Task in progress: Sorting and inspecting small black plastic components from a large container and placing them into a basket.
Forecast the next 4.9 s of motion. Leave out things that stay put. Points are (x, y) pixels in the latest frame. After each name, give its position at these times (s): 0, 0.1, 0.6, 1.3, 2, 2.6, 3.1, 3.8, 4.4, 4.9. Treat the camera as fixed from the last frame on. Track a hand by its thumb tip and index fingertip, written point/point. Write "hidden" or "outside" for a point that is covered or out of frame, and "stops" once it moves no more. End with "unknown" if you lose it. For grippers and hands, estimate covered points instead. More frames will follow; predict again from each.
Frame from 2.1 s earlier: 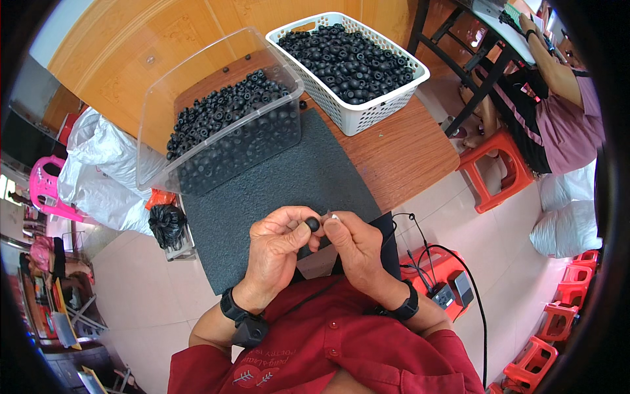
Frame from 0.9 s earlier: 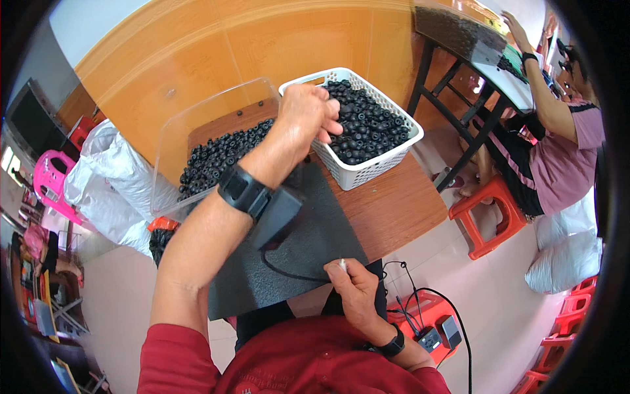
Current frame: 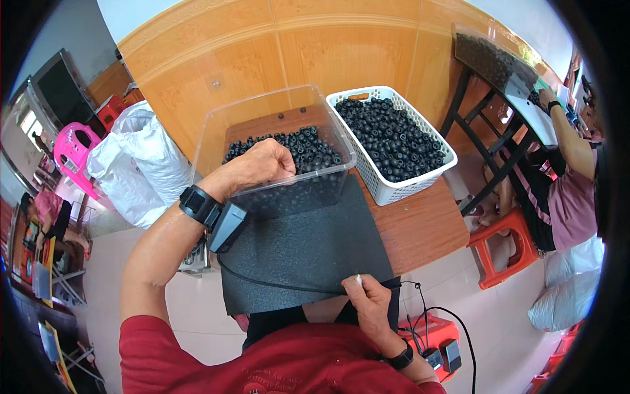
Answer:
white-handled trimming knife: (358, 281) (356, 277) (355, 277) (362, 274) (355, 269) (345, 270) (344, 270) (356, 265) (358, 269) (365, 270)
small round black plastic part: hidden hidden hidden (314, 228) (333, 267) (330, 264) (331, 265) (330, 263) (340, 270) (349, 266)
left hand: (287, 183)/(285, 180) (292, 180)/(288, 176) (291, 174)/(292, 171) (307, 232)/(317, 225) (328, 273)/(335, 261) (323, 268)/(330, 259) (325, 272)/(330, 263) (324, 267)/(329, 260) (335, 275)/(340, 265) (343, 267)/(350, 263)
right hand: (347, 285)/(342, 287) (345, 284)/(340, 286) (343, 282)/(342, 287) (348, 281)/(345, 282) (341, 275)/(337, 272) (324, 279)/(334, 270) (326, 278)/(338, 272) (344, 270)/(340, 272) (345, 274)/(342, 278) (350, 276)/(351, 272)

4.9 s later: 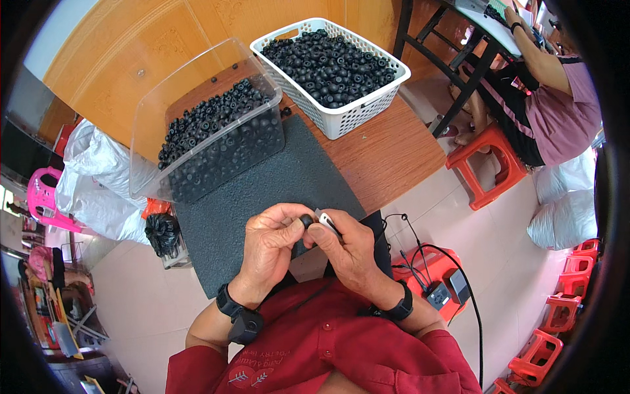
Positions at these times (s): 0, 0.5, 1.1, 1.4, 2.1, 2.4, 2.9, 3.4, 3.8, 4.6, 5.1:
white-handled trimming knife: (327, 222) (319, 224) (318, 223) (318, 225) (318, 224) (317, 231) (326, 218) (340, 218) (330, 222) stops
left hand: (299, 223)/(308, 217) (295, 229)/(300, 217) (296, 228)/(301, 220) (294, 227)/(302, 219) (293, 227)/(301, 221) (293, 227)/(302, 222) (304, 228)/(309, 220) (323, 67)/(322, 70) (223, 113)/(227, 111) (231, 132)/(236, 133) (212, 139)/(215, 128)
right hand: (310, 232)/(312, 227) (299, 238)/(311, 224) (299, 237)/(312, 225) (298, 238)/(312, 226) (302, 232)/(322, 234) (300, 238)/(316, 239) (315, 227)/(312, 233) (328, 226)/(326, 234) (319, 232)/(318, 240) stops

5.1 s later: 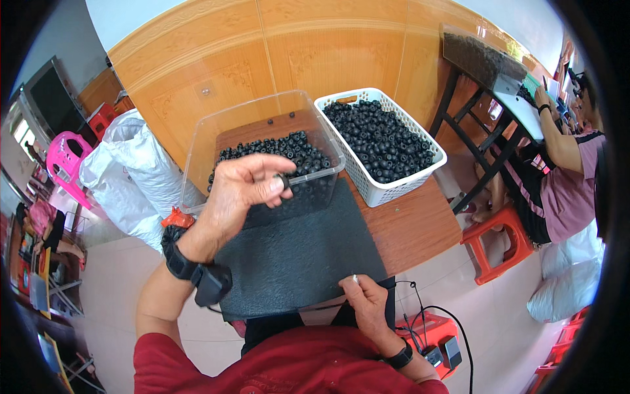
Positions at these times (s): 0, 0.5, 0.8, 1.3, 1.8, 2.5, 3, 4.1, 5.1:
small round black plastic part: (283, 181) (319, 255) (326, 263) (330, 271) (329, 273) (329, 275) (333, 277) hidden hidden
left hand: (285, 188)/(286, 178) (311, 256)/(318, 252) (318, 264)/(326, 260) (322, 272)/(331, 268) (320, 274)/(329, 271) (320, 275)/(329, 273) (323, 277)/(335, 276) (367, 127)/(362, 124) (284, 185)/(291, 187)
right hand: (344, 286)/(341, 290) (346, 282)/(343, 279) (346, 280)/(342, 275) (339, 279)/(337, 279) (337, 281)/(339, 279) (329, 284)/(347, 270) (340, 281)/(338, 281) (354, 284)/(351, 286) (343, 287)/(340, 290)

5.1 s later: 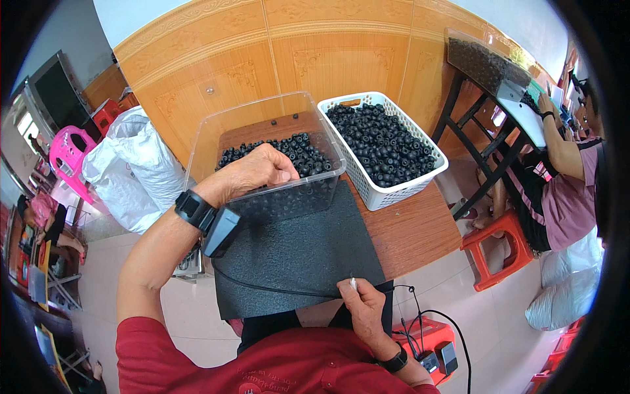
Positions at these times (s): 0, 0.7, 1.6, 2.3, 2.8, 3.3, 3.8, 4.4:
white-handled trimming knife: (353, 284) (351, 282) (340, 278) (339, 283) (338, 283) (338, 286) (340, 289) (351, 280)
small round black plastic part: hidden (292, 215) (322, 274) (325, 279) (324, 280) (324, 284) (327, 284) (330, 280)
left hand: (287, 186)/(294, 188) (291, 229)/(294, 197) (318, 280)/(323, 269) (318, 284)/(324, 273) (318, 282)/(324, 277) (315, 284)/(323, 281) (320, 284)/(327, 281) (324, 281)/(330, 276)
right hand: (342, 289)/(339, 291) (339, 291)/(337, 287) (330, 284)/(332, 277) (320, 291)/(340, 272) (323, 288)/(340, 276) (320, 292)/(340, 288) (322, 294)/(337, 292) (337, 284)/(335, 291)

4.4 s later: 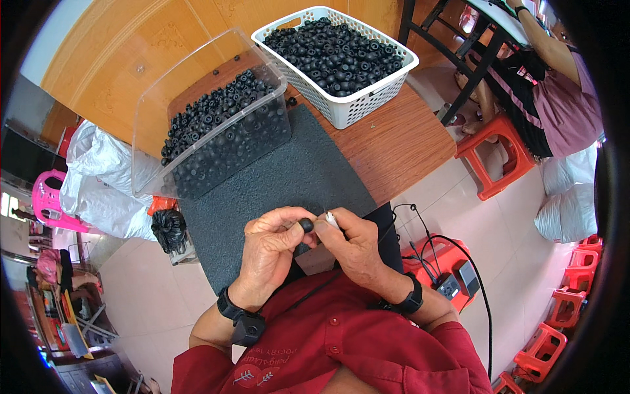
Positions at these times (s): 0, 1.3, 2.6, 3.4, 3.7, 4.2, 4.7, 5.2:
white-handled trimming knife: (332, 220) (340, 229) (334, 226) (325, 224) (320, 225) stops
small round black plastic part: hidden hidden (252, 180) (284, 216) (290, 222) (299, 233) (299, 226) (303, 227)
left hand: (299, 230)/(306, 221) (236, 123)/(248, 120) (249, 190)/(250, 174) (278, 224)/(283, 210) (283, 233)/(289, 215) (299, 244)/(301, 226) (289, 233)/(298, 219) (289, 230)/(300, 221)
right hand: (315, 229)/(317, 238) (325, 238)/(326, 243) (319, 237)/(322, 241) (318, 235)/(315, 231) (312, 236)/(310, 231) (305, 239)/(310, 234) (305, 241)/(311, 232) (299, 243)/(315, 221)

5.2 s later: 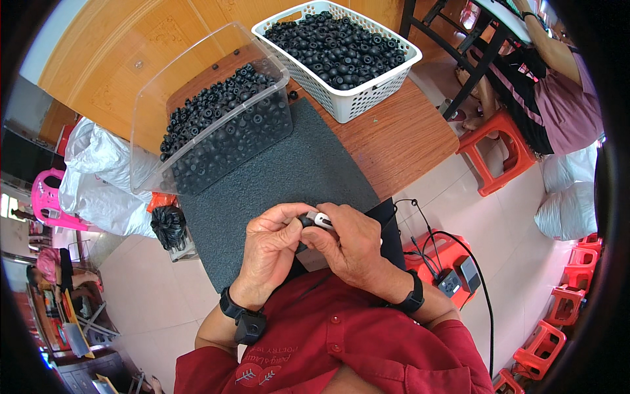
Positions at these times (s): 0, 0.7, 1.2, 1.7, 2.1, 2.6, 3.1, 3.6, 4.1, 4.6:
white-handled trimming knife: (324, 221) (323, 222) (325, 221) (332, 217) (327, 222) (324, 224) (323, 231) (332, 220) (331, 218) (338, 219)
left hand: (292, 224)/(303, 215) (293, 223)/(306, 216) (296, 223)/(307, 218) (304, 231)/(311, 218) (297, 225)/(306, 215) (298, 227)/(306, 218) (299, 226)/(308, 220) (306, 231)/(310, 219) (302, 230)/(307, 217) (311, 228)/(314, 216)
right hand: (302, 238)/(318, 214) (303, 236)/(320, 217) (308, 233)/(319, 220) (316, 228)/(320, 231) (307, 235)/(316, 225) (305, 238)/(322, 223) (307, 241)/(318, 231) (314, 229)/(318, 234) (315, 228)/(316, 231) (322, 228)/(323, 228)

